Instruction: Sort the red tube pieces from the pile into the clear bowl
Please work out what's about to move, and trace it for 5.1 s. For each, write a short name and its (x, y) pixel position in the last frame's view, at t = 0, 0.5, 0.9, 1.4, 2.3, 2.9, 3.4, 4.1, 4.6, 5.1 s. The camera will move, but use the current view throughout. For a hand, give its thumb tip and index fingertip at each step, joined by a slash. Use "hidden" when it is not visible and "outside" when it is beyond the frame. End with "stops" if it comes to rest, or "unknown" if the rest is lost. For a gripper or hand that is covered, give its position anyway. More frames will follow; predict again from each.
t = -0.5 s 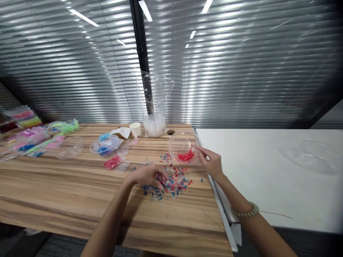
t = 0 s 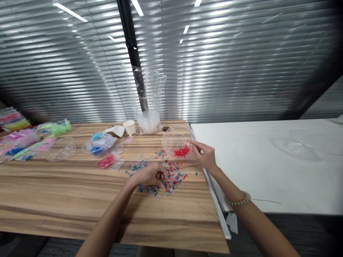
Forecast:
clear plastic bowl: (178, 143) (179, 143) (179, 144) (177, 145) (172, 150) (176, 146) (175, 148) stops
left hand: (163, 187)/(167, 182) (164, 184)/(168, 184) (160, 183)/(166, 183) (167, 177)/(166, 178) (167, 161)/(171, 161) (172, 178)/(173, 182) (168, 185)/(171, 186) (165, 179)/(168, 183) (165, 174)/(169, 176) (165, 174)/(168, 177)
right hand: (194, 146)/(188, 143) (194, 146)/(189, 143) (194, 146)/(189, 143) (193, 147)/(188, 144) (188, 152)/(181, 149) (192, 148)/(186, 146) (191, 149)/(185, 147) (190, 150)/(183, 148) stops

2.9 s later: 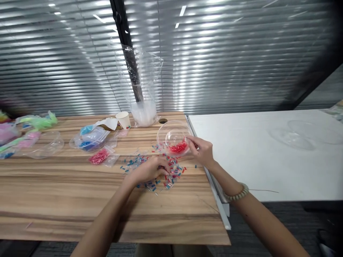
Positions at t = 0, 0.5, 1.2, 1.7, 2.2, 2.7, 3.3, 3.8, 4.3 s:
left hand: (170, 173)/(171, 176) (166, 180)/(169, 181) (163, 174)/(166, 178) (163, 168)/(166, 171) (163, 169)/(166, 172) (164, 170)/(167, 173) (164, 170)/(167, 172) stops
right hand: (191, 141)/(185, 139) (190, 142)/(183, 140) (188, 143)/(182, 141) (188, 144)/(181, 141) (186, 144)/(180, 141) (184, 145)/(179, 142) stops

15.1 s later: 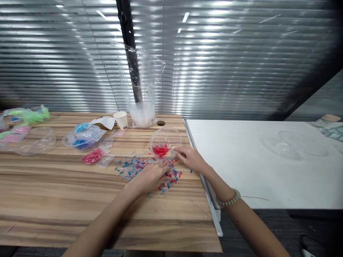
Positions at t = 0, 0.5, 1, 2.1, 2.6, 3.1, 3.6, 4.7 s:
left hand: (168, 176)/(167, 176) (169, 176)/(167, 176) (167, 176)/(166, 177) (166, 161)/(167, 156) (147, 142)/(145, 140) (140, 140)/(136, 137) (143, 141)/(139, 139) (149, 144)/(144, 143)

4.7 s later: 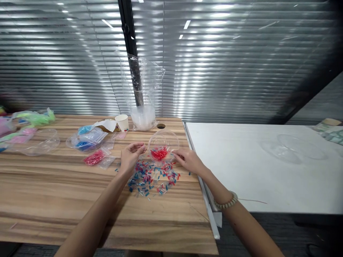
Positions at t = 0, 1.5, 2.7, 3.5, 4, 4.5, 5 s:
clear plastic bowl: (163, 146) (166, 143) (166, 145) (166, 143) (165, 148) (164, 153) (164, 154)
left hand: (148, 146)/(144, 145) (157, 155)/(157, 154) (163, 165)/(167, 167) (154, 156)/(159, 155) (146, 147)/(149, 145) (155, 152)/(158, 149) (157, 152)/(161, 151)

